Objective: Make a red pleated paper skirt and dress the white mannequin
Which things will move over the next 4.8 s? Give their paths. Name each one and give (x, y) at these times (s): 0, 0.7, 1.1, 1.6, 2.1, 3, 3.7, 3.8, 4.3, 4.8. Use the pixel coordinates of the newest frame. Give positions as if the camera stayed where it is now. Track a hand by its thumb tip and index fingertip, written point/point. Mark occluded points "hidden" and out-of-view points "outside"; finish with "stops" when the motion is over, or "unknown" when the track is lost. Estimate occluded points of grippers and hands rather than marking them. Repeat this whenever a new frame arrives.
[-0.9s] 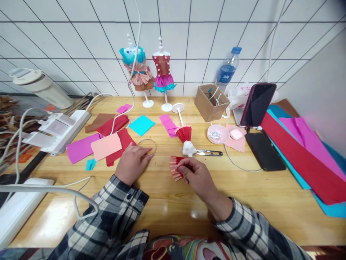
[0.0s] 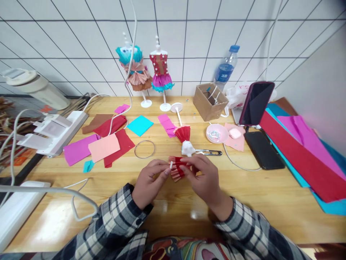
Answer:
small white strip of double-sided tape: (171, 165) (173, 173) (173, 176) (172, 173) (174, 172) hidden hidden hidden hidden hidden
left hand: (170, 170)/(175, 171) (171, 177)/(174, 178) (170, 178)/(173, 179) (170, 174)/(174, 176) (172, 174)/(175, 176) (167, 183)/(176, 184) (165, 180)/(175, 179) (163, 180)/(173, 178) (165, 182)/(174, 180) (166, 179)/(170, 180)
right hand: (182, 166)/(181, 158) (177, 177)/(174, 177) (176, 177)/(173, 177) (176, 176)/(172, 174) (177, 174)/(172, 172) (228, 90)/(222, 87) (217, 97)/(214, 94) (197, 131)/(191, 130) (170, 174)/(169, 175) (173, 176)/(167, 175)

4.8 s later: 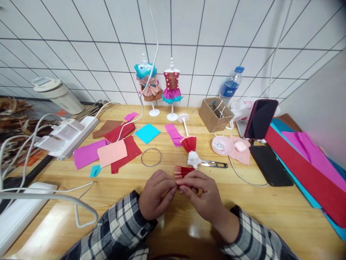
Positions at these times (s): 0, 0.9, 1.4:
left hand: (173, 189)/(178, 190) (181, 197)/(188, 198) (193, 204)/(191, 177)
right hand: (181, 187)/(176, 185) (187, 191)/(186, 197) (206, 183)/(205, 161)

